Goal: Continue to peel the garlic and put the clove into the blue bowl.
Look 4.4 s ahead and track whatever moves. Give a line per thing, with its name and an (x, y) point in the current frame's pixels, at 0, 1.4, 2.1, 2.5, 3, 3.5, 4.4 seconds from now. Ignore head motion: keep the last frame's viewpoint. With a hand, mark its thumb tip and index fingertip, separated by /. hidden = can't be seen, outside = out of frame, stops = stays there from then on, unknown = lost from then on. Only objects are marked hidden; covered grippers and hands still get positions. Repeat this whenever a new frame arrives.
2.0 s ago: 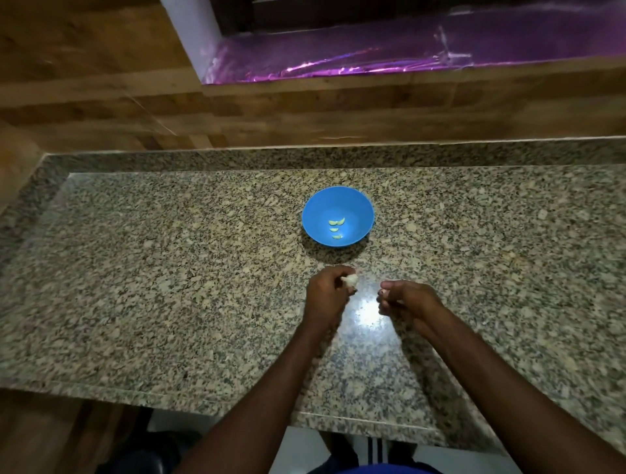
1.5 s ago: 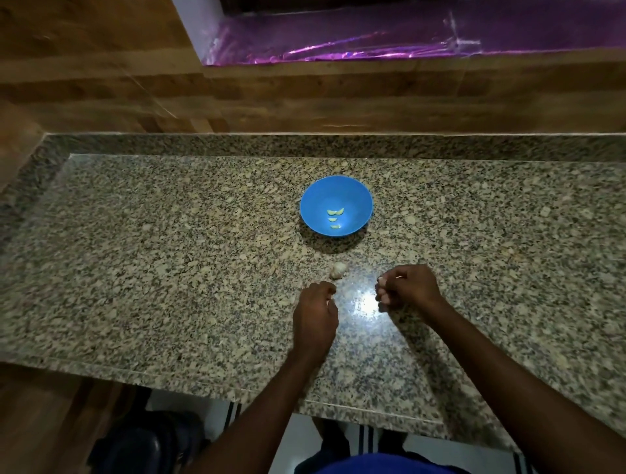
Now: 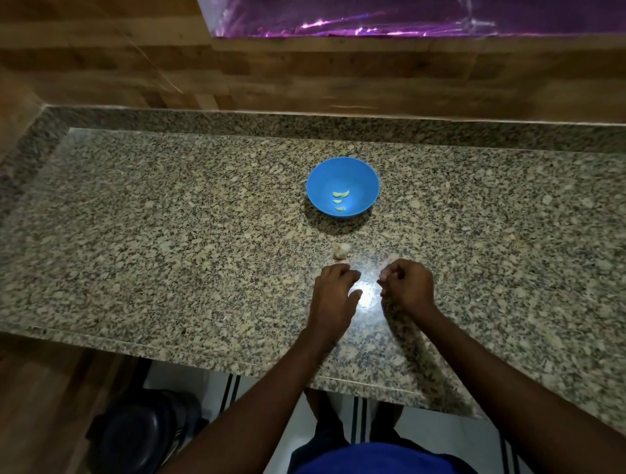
small garlic clove: (381, 281) (391, 260) (381, 268) (378, 268) (380, 266) (386, 270) (401, 259)
left hand: (360, 291)/(358, 275) (384, 262)/(387, 257) (374, 269)/(374, 270) (370, 269)/(372, 269) (378, 273)/(377, 267) (382, 265)/(383, 270) (364, 265)/(368, 264)
right hand: (389, 274)/(385, 279) (394, 260)/(392, 268) (388, 269)/(387, 270) (383, 267)/(385, 270) (386, 265)/(391, 276) (392, 263)/(392, 269) (405, 256)/(402, 262)

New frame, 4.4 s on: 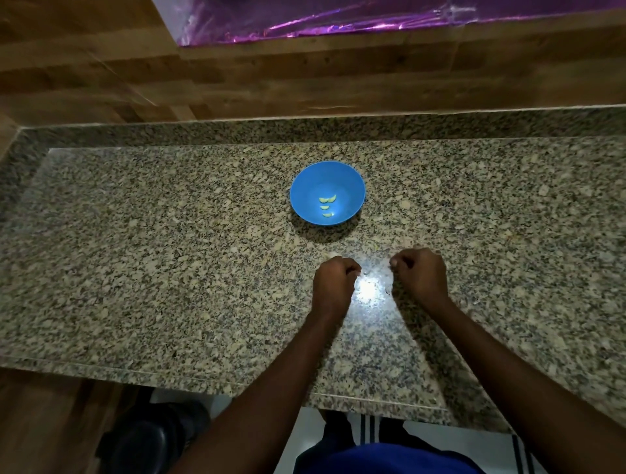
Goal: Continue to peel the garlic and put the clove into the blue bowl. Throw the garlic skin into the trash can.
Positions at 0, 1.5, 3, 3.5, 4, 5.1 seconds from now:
papery garlic skin: (357, 273) (134, 429) outside outside hidden hidden
left hand: (354, 274)/(359, 273) (135, 430)/(138, 424) outside outside outside (284, 315)/(297, 321)
right hand: (396, 262)/(393, 268) (166, 412)/(165, 410) outside (118, 459)/(124, 461) outside (338, 305)/(327, 317)

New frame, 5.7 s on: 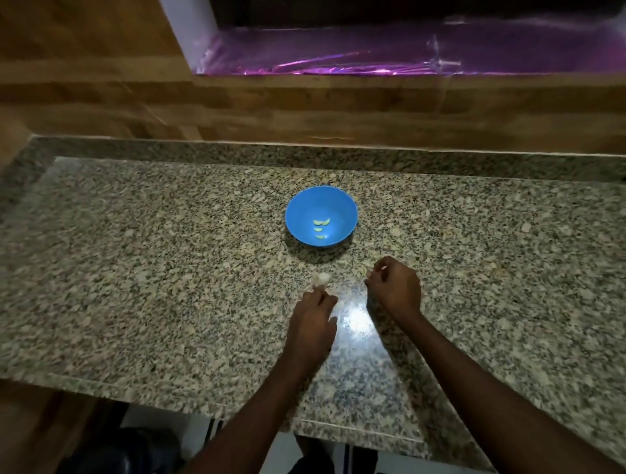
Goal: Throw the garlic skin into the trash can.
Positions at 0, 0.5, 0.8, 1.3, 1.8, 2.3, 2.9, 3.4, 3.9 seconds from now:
white garlic bulb: (322, 280) (322, 280) (322, 280) (327, 282) (341, 282) (356, 284) (348, 293) (344, 295) (334, 286)
small garlic clove: (371, 273) (343, 219) (313, 227) stops
left hand: (334, 318)/(334, 303) (299, 299)/(304, 298) (293, 286)/(299, 277) (323, 290)/(326, 280) (331, 281)/(339, 279) (348, 284)/(349, 272) (344, 295)/(348, 284) (342, 297)/(346, 285) (329, 289)/(330, 280)
right hand: (370, 273)/(375, 275) (341, 214)/(344, 217) (329, 217)/(329, 221) (349, 292)/(343, 292) (350, 286)/(347, 282) (356, 289)/(355, 291) (351, 299)/(352, 305) (345, 301)/(345, 305) (358, 301)/(355, 303)

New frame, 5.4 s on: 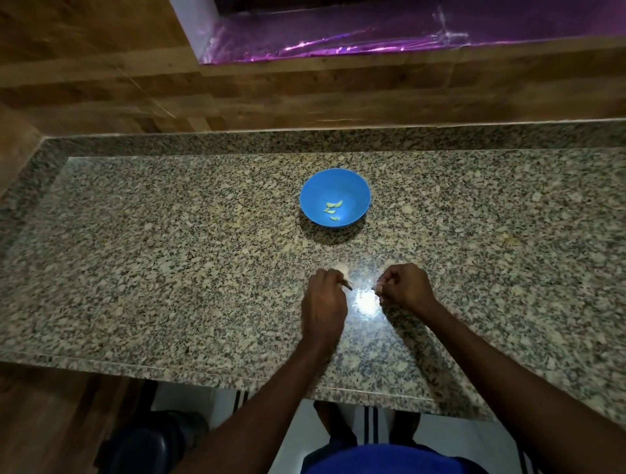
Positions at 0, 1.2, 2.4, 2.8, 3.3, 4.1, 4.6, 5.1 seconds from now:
small garlic clove: (375, 289) (379, 294) (395, 296) (401, 298) (391, 302) (397, 293) (401, 291) (401, 286)
left hand: (336, 286)/(339, 279) (353, 317)/(340, 288) (392, 298)/(389, 297) (396, 302)/(395, 299) (385, 306)/(385, 304) (385, 282)/(385, 288) (392, 289)/(396, 288) (394, 283)/(393, 288)
right hand: (381, 290)/(382, 292) (384, 296)/(389, 300) (397, 294)/(397, 300) (404, 297)/(413, 305) (394, 310)/(402, 316) (405, 296)/(398, 310) (407, 292)/(416, 299) (405, 285)/(407, 303)

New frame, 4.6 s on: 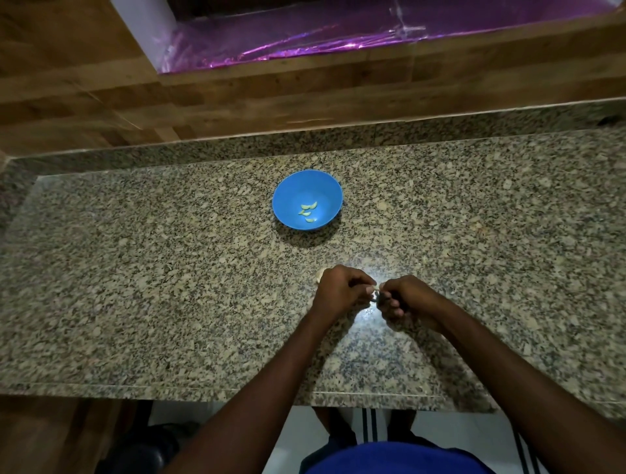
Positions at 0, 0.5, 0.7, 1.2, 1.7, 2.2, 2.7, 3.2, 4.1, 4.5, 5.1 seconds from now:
small garlic clove: (377, 289) (375, 285) (377, 286) (373, 287) (375, 289) (376, 285) (372, 289) (365, 281) (371, 279) (372, 276) (376, 281)
left hand: (368, 288)/(372, 287) (369, 282)/(369, 287) (371, 287)/(372, 289) (361, 292)/(357, 291) (368, 290)/(368, 289) (371, 290)/(371, 286) (367, 289)/(369, 285) (364, 284)/(369, 279) stops
right hand: (382, 290)/(390, 297) (380, 284)/(382, 301) (380, 281)/(384, 300) (378, 285)/(376, 299) (376, 287)/(374, 305) (377, 289)/(390, 294) (376, 292)/(376, 303) (375, 300)/(391, 312) (376, 279)/(377, 283) (380, 282)/(378, 283) (376, 282)/(380, 288)

